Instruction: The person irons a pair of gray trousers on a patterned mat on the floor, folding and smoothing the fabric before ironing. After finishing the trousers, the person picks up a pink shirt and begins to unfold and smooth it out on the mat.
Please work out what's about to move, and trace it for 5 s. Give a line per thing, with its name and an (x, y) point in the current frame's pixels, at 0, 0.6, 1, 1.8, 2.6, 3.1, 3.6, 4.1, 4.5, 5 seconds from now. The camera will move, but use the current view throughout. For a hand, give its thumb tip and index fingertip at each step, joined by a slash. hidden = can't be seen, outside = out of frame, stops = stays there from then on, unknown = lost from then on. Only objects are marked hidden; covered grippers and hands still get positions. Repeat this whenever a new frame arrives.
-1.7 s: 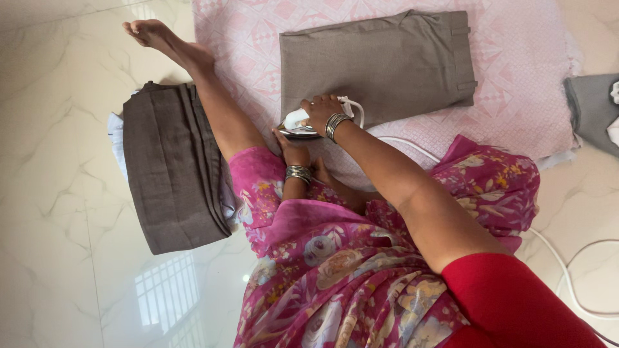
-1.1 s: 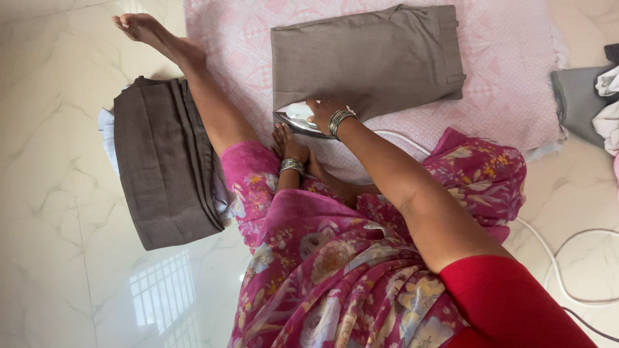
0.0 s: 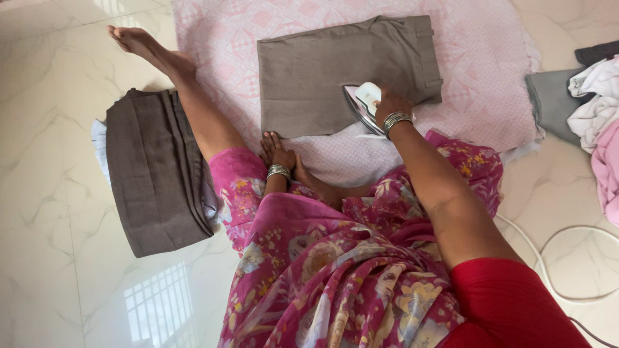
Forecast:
white electric iron: (368, 106) (389, 117) (398, 92) (399, 49) (397, 46) (390, 40) (391, 48) (344, 62) (354, 49) (384, 47)
left hand: (146, 40)/(114, 32) (152, 26)/(120, 6) (196, 64)/(173, 52) (156, 11)/outside (168, 16)/(106, 36) (156, 17)/(103, 15) (162, 20)/(124, 13) (313, 149)/(296, 120) stops
right hand: (375, 104)/(384, 95) (399, 127)/(407, 103) (402, 101)/(416, 75) (398, 53)/(416, 23) (395, 49)/(414, 18) (386, 48)/(407, 15) (390, 55)/(408, 24) (347, 61)/(342, 40) (357, 49)/(357, 25) (389, 47)/(396, 22)

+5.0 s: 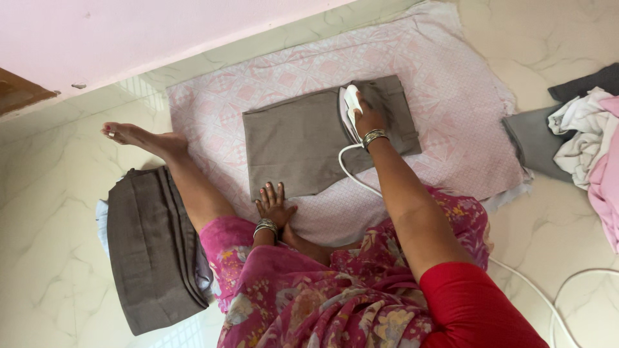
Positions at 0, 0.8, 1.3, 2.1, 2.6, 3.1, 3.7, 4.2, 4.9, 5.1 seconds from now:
white electric iron: (351, 113) (373, 138) (375, 171) (418, 130) (498, 135) (506, 149) (497, 139) (502, 140) (502, 146) (502, 146)
left hand: (297, 208)/(280, 183) (298, 205)/(282, 180) (296, 202)/(285, 183) (288, 198)/(289, 188) (287, 199)/(289, 189) (287, 198)/(289, 190) (287, 200)/(289, 190) (288, 200)/(289, 189) (268, 183)/(262, 191) (263, 178)/(267, 179)
right hand: (355, 112)/(358, 92) (373, 134)/(384, 115) (377, 164)/(388, 142) (410, 145)/(420, 135) (476, 159)/(487, 146) (479, 167)/(484, 160) (473, 158)/(481, 150) (483, 160)/(499, 143) (382, 183)/(381, 178) (320, 208)/(318, 204)

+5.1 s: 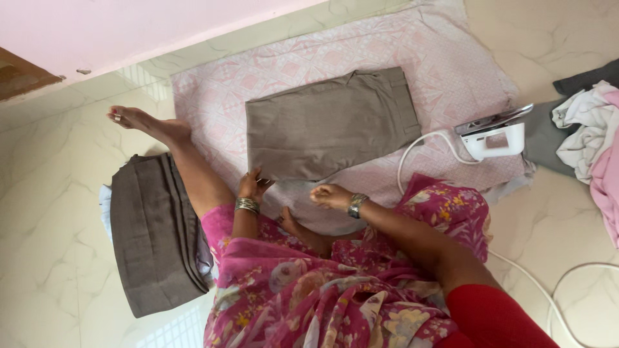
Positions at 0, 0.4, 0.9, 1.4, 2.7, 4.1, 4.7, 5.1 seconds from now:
gray folded trousers: (329, 126) (335, 120) (331, 119) (329, 145) (328, 119) (324, 124) stops
left hand: (259, 165)/(263, 166) (256, 157)/(259, 155) (241, 158)/(243, 158) (203, 144)/(209, 145) (266, 162)/(266, 165) (257, 169)/(256, 166) (264, 176)/(243, 163) (288, 184)/(278, 164)
right hand: (314, 195)/(313, 192) (393, 125)/(377, 126) (413, 106)/(409, 105) (424, 75)/(426, 76) (351, 163)/(344, 175) (392, 125)/(398, 129) (434, 121)/(474, 113) (489, 147)/(523, 133)

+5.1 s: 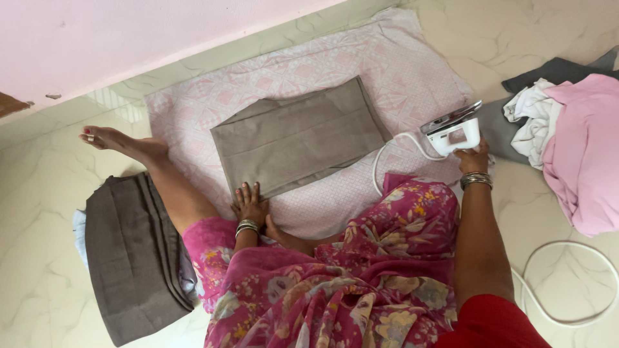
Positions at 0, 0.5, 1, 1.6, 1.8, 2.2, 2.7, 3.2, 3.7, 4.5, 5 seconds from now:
white electric iron: (453, 132) (446, 127) (384, 114) (351, 131) (347, 134) (318, 134) (318, 143) (334, 132) (302, 130) (337, 116) (337, 118)
left hand: (268, 199)/(256, 180) (267, 205)/(254, 185) (265, 206)/(253, 188) (266, 210)/(254, 191) (267, 210)/(253, 192) (266, 209)/(253, 191) (266, 209)/(253, 191) (268, 207)/(253, 190) (273, 212)/(253, 188) stops
right hand: (453, 146)/(481, 130) (448, 125)/(460, 120) (389, 117)/(384, 107) (361, 117)/(357, 111) (355, 122)/(350, 114) (328, 126)/(330, 120) (325, 139)/(329, 130) (339, 128)/(346, 115) (301, 129)/(304, 109) (340, 112)/(348, 96) (339, 117)/(345, 104)

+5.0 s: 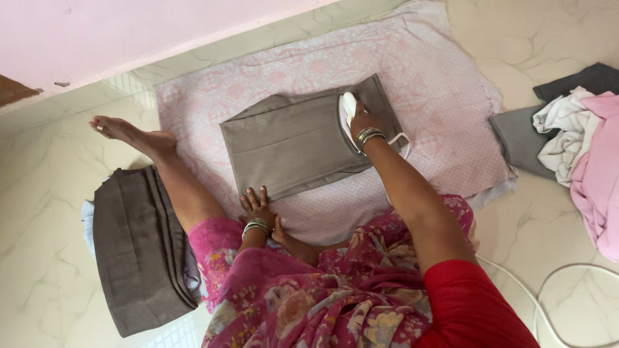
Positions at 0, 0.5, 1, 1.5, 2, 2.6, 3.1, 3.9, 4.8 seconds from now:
white electric iron: (352, 120) (371, 118) (368, 113) (407, 135) (429, 128) (355, 152) (355, 139) stops
right hand: (354, 119)/(361, 105) (375, 116)/(382, 102) (373, 111)/(382, 97) (412, 128)/(425, 117) (437, 139)/(449, 123) (356, 149)/(363, 135) (412, 128)/(416, 125) (404, 142)/(407, 126) (397, 141)/(398, 132)

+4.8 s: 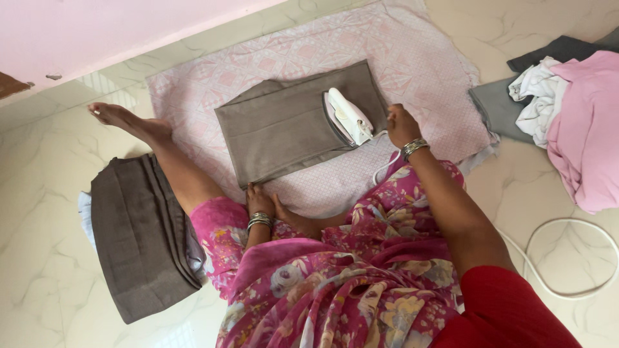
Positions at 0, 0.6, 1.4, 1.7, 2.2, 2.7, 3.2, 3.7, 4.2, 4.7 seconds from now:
white electric iron: (347, 118) (336, 115) (280, 112) (260, 119) (234, 131) (233, 155) (244, 178) (233, 153) (239, 125) (275, 114)
left hand: (267, 193)/(259, 182) (85, 100)/(64, 114) (99, 106)/(47, 109) (96, 106)/(49, 107) (90, 109)/(46, 108) (105, 112)/(55, 109) stops
right hand: (390, 119)/(390, 109) (340, 117)/(339, 91) (287, 115)/(279, 90) (267, 123)/(257, 99) (242, 134)/(227, 110) (243, 159)/(225, 137) (256, 181)/(238, 162) (239, 156)/(226, 134) (244, 127)/(235, 105) (281, 115)/(275, 92)

